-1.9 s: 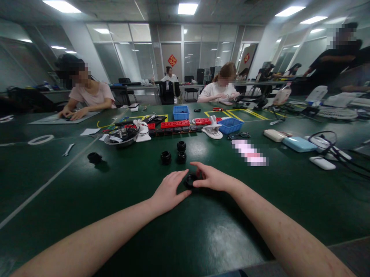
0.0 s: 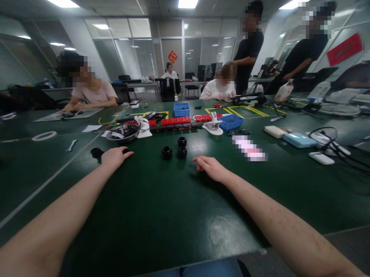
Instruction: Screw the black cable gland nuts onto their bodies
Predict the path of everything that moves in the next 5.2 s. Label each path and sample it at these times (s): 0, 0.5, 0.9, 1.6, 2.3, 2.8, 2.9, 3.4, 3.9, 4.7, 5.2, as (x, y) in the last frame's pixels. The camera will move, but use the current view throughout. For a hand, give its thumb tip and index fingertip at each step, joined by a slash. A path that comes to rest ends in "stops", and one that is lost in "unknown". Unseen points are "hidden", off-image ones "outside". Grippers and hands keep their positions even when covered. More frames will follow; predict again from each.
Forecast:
black cable gland nut: (125, 152) (123, 149) (123, 151) (90, 140) (95, 148) (92, 149) (95, 149) stops
black cable gland with nut: (182, 142) (182, 142) (182, 142) (182, 142) (182, 142) (182, 142) (182, 142) (182, 142) (182, 142) (185, 139) (195, 142)
left hand: (133, 151)/(127, 150) (131, 150)/(124, 149) (132, 149)/(124, 150) (100, 139)/(86, 135) (104, 145)/(90, 143) (103, 147)/(88, 147) (105, 148)/(89, 148) (118, 142)/(98, 131) (215, 250)/(219, 207) (211, 249)/(218, 208) (211, 250)/(218, 210)

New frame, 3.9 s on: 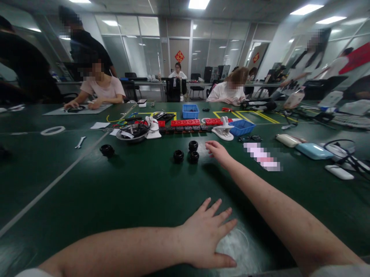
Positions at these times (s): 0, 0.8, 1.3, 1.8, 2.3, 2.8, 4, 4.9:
black cable gland with nut: (193, 146) (196, 143) (206, 147) (216, 152) (220, 161) (218, 173) (188, 191) (183, 200)
left hand: (242, 271)/(240, 221) (236, 270)/(238, 222) (236, 270)/(238, 224) (231, 270)/(238, 227) (212, 263)/(228, 238) (205, 245)/(216, 222) (188, 203)/(185, 175) (187, 208)/(189, 193)
right hand: (206, 144)/(204, 143) (195, 142)/(195, 140) (205, 142)/(207, 140) (215, 147)/(216, 146) (218, 157)/(220, 155) (214, 172)/(215, 165) (184, 196)/(182, 184) (188, 205)/(177, 191)

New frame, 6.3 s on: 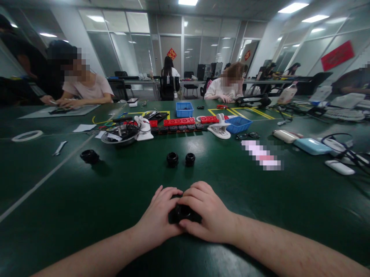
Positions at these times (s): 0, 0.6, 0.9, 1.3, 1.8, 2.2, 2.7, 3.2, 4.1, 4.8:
right hand: (181, 223)/(176, 205) (189, 228)/(181, 230) (186, 224)/(176, 206) (184, 216)/(178, 206) (189, 216)/(177, 226) (183, 220)/(184, 194) (189, 218)/(176, 211) (184, 228)/(181, 196) (185, 222)/(173, 199) (188, 218)/(175, 207)

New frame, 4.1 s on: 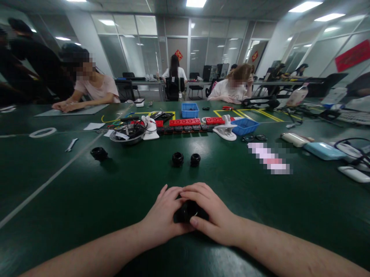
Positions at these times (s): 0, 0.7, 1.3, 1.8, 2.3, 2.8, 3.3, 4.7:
right hand: (191, 221)/(180, 198) (194, 217)/(180, 206) (190, 222)/(185, 198) (196, 219)/(179, 216) (192, 225)/(177, 205) (187, 221)/(185, 205) (196, 223)/(181, 227) (197, 227)/(179, 214)

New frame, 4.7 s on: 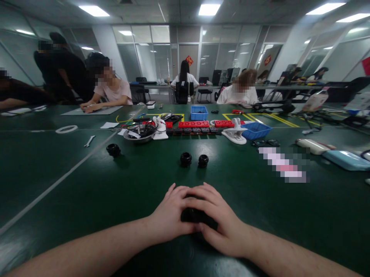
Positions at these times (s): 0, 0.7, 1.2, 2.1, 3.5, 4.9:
right hand: (205, 225)/(187, 210) (201, 218)/(191, 211) (206, 217)/(191, 209) (200, 217)/(191, 208) (207, 218)/(192, 215) (203, 223)/(189, 209)

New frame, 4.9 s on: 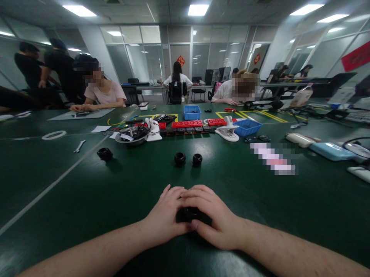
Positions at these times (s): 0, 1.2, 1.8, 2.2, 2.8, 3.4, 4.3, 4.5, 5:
black cable gland with nut: (188, 214) (188, 214) (191, 210) (188, 213) (189, 210) (187, 216) (189, 211) (188, 213) (194, 208)
left hand: (193, 225)/(197, 199) (193, 226)/(197, 199) (194, 225)/(197, 202) (193, 226)/(196, 202) (195, 226)/(197, 199) (194, 227)/(197, 199) (194, 225)/(196, 203) (194, 226)/(196, 205) (196, 231)/(192, 188)
right hand: (196, 222)/(181, 209) (196, 218)/(179, 210) (188, 220)/(185, 200) (194, 216)/(182, 211) (191, 215)/(183, 200) (197, 216)/(179, 214) (193, 216)/(185, 207) (196, 217)/(185, 212) (201, 200)/(189, 192)

